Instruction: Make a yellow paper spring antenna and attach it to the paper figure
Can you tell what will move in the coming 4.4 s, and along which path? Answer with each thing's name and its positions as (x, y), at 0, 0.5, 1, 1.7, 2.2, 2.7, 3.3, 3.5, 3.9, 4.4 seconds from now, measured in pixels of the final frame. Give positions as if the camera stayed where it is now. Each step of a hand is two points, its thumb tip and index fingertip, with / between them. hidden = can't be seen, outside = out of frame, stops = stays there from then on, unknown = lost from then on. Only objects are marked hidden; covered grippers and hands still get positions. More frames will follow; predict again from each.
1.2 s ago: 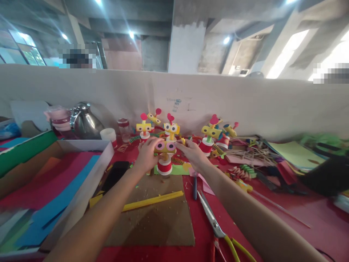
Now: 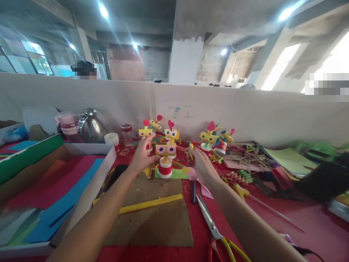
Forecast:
yellow paper spring: (191, 146) (172, 219) (165, 237) (162, 239) (154, 236) (148, 242) (149, 247) (147, 249) (145, 250) (144, 243)
scissors with red and yellow handles: (215, 232) (215, 232) (215, 232) (215, 232) (226, 247) outside outside outside outside outside
left hand: (162, 157)/(157, 137) (173, 221)/(173, 215) (164, 230)/(162, 226) (163, 247)/(162, 244) (154, 246)/(153, 235) (146, 251)/(145, 239) (149, 254)/(148, 243) (149, 255)/(148, 244) (148, 257)/(146, 245) (144, 251)/(143, 237)
right hand: (188, 150)/(188, 154) (169, 231)/(171, 209) (172, 255)/(173, 244) (199, 261)/(197, 249) outside/(235, 254) outside outside outside outside outside

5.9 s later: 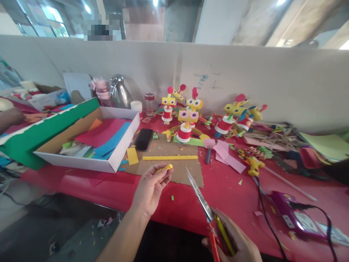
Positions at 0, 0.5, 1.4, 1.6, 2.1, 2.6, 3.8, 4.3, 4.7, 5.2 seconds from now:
yellow paper spring: (168, 167) (173, 165) (182, 175) (183, 180) (183, 177) (189, 181) (175, 168) (194, 187) (194, 188) (188, 156)
scissors with red and yellow handles: (209, 214) (233, 184) (232, 184) stops
left hand: (167, 170)/(164, 165) (173, 165)/(180, 158) (172, 172)/(184, 160) (168, 170)/(175, 160) (180, 178)/(186, 176) (188, 183)/(188, 177) (175, 175)/(173, 169) (191, 194)/(188, 185) (193, 194)/(192, 185) (191, 159)/(188, 155)
right hand: (208, 235)/(212, 211) (230, 194)/(235, 187) (191, 185)/(187, 176) (189, 184)/(188, 173) (192, 181)/(189, 176) (196, 177)/(190, 174) (228, 197)/(222, 189) (191, 191)/(188, 186) (192, 191)/(186, 189) (226, 198)/(224, 188)

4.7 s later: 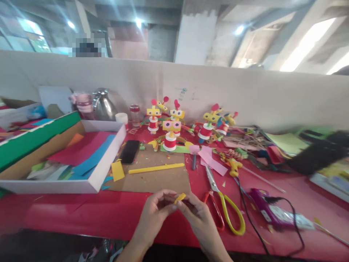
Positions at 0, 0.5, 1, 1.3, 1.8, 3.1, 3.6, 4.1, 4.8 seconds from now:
yellow paper spring: (180, 198) (173, 166) (166, 161) (165, 160) (176, 165) (171, 118) stops
left hand: (179, 204)/(178, 195) (175, 168)/(173, 165) (168, 164)/(165, 162) (167, 163)/(165, 161) (177, 169)/(176, 165) (178, 168)/(183, 165) stops
right hand: (178, 202)/(173, 200) (213, 204)/(210, 193) (211, 205)/(209, 195) (211, 204)/(209, 195) (197, 192)/(194, 181) (173, 117)/(173, 116) stops

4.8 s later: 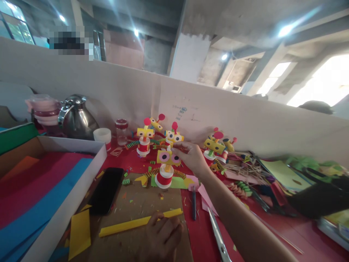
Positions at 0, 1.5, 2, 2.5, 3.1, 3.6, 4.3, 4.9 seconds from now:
yellow paper spring: (170, 147) (170, 147) (170, 147) (174, 169) (163, 216) (152, 215) (156, 221) (159, 216)
left hand: (175, 230)/(182, 228) (175, 227)/(181, 228) (174, 228)/(181, 228) (167, 222)/(170, 207) (168, 221)/(166, 213) (151, 212)/(151, 208) (155, 220)/(154, 217) (159, 222)/(161, 212)
right hand: (172, 149)/(172, 146) (171, 149)/(171, 146) (172, 149)/(171, 147) (177, 168)/(174, 166) (167, 232)/(168, 221) (155, 226)/(158, 217) (156, 229)/(157, 214) (160, 223)/(157, 214)

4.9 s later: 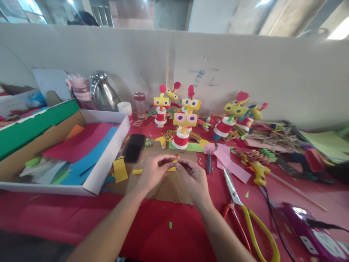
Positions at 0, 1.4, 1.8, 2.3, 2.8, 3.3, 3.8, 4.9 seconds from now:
left hand: (176, 163)/(178, 158) (176, 163)/(172, 161) (179, 164)/(176, 154) (173, 159)/(172, 155) (176, 163)/(176, 158) (178, 165)/(174, 159) (177, 163)/(176, 158) (179, 166)/(175, 163)

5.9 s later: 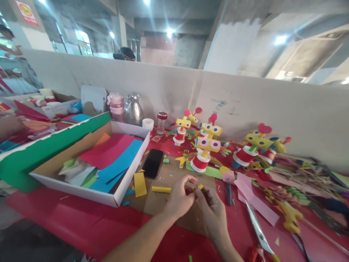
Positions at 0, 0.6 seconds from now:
left hand: (198, 194)/(198, 182) (181, 179)/(182, 170)
right hand: (197, 190)/(196, 188) (193, 198)/(193, 195)

